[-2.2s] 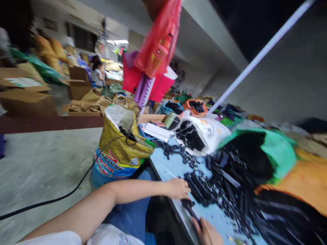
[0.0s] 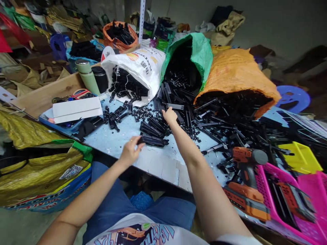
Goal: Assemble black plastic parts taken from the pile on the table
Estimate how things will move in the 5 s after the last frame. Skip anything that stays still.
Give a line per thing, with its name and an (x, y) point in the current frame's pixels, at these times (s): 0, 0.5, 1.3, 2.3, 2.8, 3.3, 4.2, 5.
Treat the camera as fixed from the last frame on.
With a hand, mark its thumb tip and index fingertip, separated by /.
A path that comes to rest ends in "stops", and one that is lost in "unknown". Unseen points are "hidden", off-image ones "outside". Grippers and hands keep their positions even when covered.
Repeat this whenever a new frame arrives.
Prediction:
short black plastic hinge piece: (139, 142) (137, 154) (162, 160) (154, 154) (159, 164) hidden hidden (146, 167)
flat black plastic bar: (167, 108) (172, 146) (167, 161) (158, 156) (164, 169) (158, 163) (147, 162) (155, 161)
long black plastic forked arm: hidden hidden hidden hidden hidden (224, 122) (183, 181) (179, 177)
left hand: (141, 142)/(141, 137) (135, 155)/(139, 150) (161, 164)/(164, 155) (153, 153)/(156, 148) (157, 164)/(164, 162) (151, 162)/(156, 158) (163, 177)/(161, 162) (159, 138)/(159, 133)
right hand: (163, 111)/(167, 110) (179, 155)/(174, 145) (164, 164)/(161, 153) (156, 159)/(155, 149) (189, 134)/(188, 133) (213, 124)/(210, 125) (170, 176)/(172, 172) (171, 173)/(174, 171)

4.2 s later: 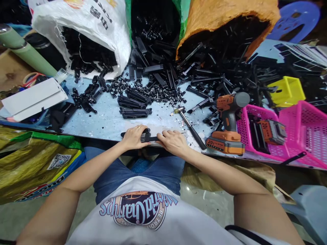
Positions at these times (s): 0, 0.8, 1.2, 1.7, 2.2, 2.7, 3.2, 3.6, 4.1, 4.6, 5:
short black plastic hinge piece: hidden (133, 138) (133, 138) (133, 138) (133, 138) (133, 138) (128, 136) (133, 135) (135, 145) (138, 159) (144, 177)
flat black plastic bar: (134, 134) (142, 131) (142, 131) (142, 131) (142, 132) (139, 131) (135, 133) (136, 132) (149, 133) (150, 154) (156, 179)
long black plastic forked arm: (152, 139) (154, 137) (155, 139) (155, 139) (155, 139) (155, 139) (155, 139) (155, 139) (156, 140) (152, 160) (156, 183)
left hand: (150, 143)/(147, 130) (139, 107)/(139, 102) (125, 92)/(124, 89) (115, 118)/(115, 118) (120, 126)/(122, 126) (129, 124)/(129, 127) (135, 139)/(129, 137) (136, 137)/(134, 141) (145, 140)/(147, 133) (143, 148)/(139, 151) (131, 182)/(154, 160)
right hand: (156, 140)/(159, 136) (159, 137)/(162, 135) (160, 113)/(161, 110) (163, 111)/(163, 111) (156, 129)/(154, 131) (150, 129)/(151, 128) (130, 135)/(126, 128) (130, 134)/(127, 125) (157, 141)/(166, 135) (163, 161)/(170, 153) (149, 150)/(138, 143)

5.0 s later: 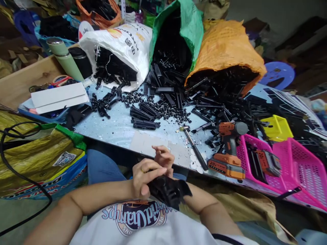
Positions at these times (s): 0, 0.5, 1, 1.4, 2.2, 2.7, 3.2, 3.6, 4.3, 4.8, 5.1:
flat black plastic bar: (168, 190) (155, 139) (145, 129) stops
long black plastic forked arm: (177, 191) (157, 142) (144, 131) (144, 131) (144, 131) (144, 131) (144, 131) hidden hidden hidden hidden
short black plastic hinge piece: hidden hidden hidden hidden hidden (98, 104) (96, 106) (129, 129) (144, 136) (148, 132) (140, 140)
flat black plastic bar: hidden hidden hidden hidden hidden (173, 96) (161, 126) (154, 142) (152, 138) (151, 136) (151, 143)
left hand: (146, 189)/(164, 172) (155, 144)/(155, 130) (189, 151)/(193, 146) (263, 230)/(239, 207) (268, 225)/(236, 202) (107, 109)/(103, 109) (100, 110)/(102, 109) (133, 129)/(132, 127) (142, 141)/(146, 132) (145, 136)/(149, 127) (142, 140)/(139, 129)
right hand: (159, 161)/(148, 153) (147, 118)/(145, 111) (138, 120)/(133, 118) (126, 128)/(121, 128) (149, 107)/(149, 106) (170, 100)/(173, 98) (165, 131)/(163, 123) (155, 143)/(152, 134) (147, 143)/(145, 131) (148, 140)/(149, 127) (159, 126)/(158, 117)

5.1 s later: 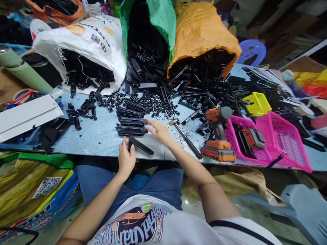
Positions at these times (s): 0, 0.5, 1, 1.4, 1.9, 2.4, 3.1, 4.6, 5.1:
short black plastic hinge piece: (129, 145) (128, 141) (126, 136) (128, 143) (129, 149) (131, 155) (131, 155) hidden hidden
flat black plastic bar: (141, 146) (140, 143) (136, 145) (140, 147) (129, 148) (138, 146) (138, 146) (142, 147) (140, 150)
long black plastic forked arm: hidden (186, 106) (149, 159) (152, 154) (147, 150) (156, 150) (161, 149) (153, 149) (153, 151)
left hand: (131, 144)/(126, 133) (135, 145)/(142, 139) (136, 133)/(134, 130) (144, 146)/(145, 143) (146, 152)/(142, 143) (115, 105)/(118, 102) (111, 112)/(112, 113) (140, 156)/(142, 145) (139, 143)/(131, 146)
right hand: (146, 125)/(143, 117) (190, 106)/(187, 104) (146, 146)/(137, 145) (155, 157)/(157, 153) (150, 151)/(153, 147) (157, 151)/(158, 148) (153, 116)/(152, 116) (151, 155)/(148, 144) (150, 156)/(158, 150)

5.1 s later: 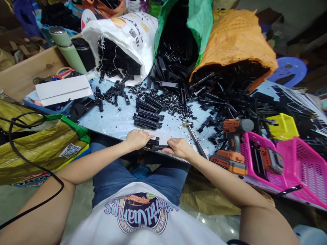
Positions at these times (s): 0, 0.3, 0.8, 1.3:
flat black plastic bar: (152, 142) (153, 141) (157, 176) (150, 138)
long black plastic forked arm: (162, 147) (169, 145) (169, 182) (154, 141)
left hand: (153, 135)/(144, 137) (151, 135)/(142, 138) (150, 163)/(146, 160) (152, 148)/(154, 136)
right hand: (161, 150)/(169, 147) (152, 148)/(155, 138) (178, 180)/(177, 170) (191, 129)/(192, 125)

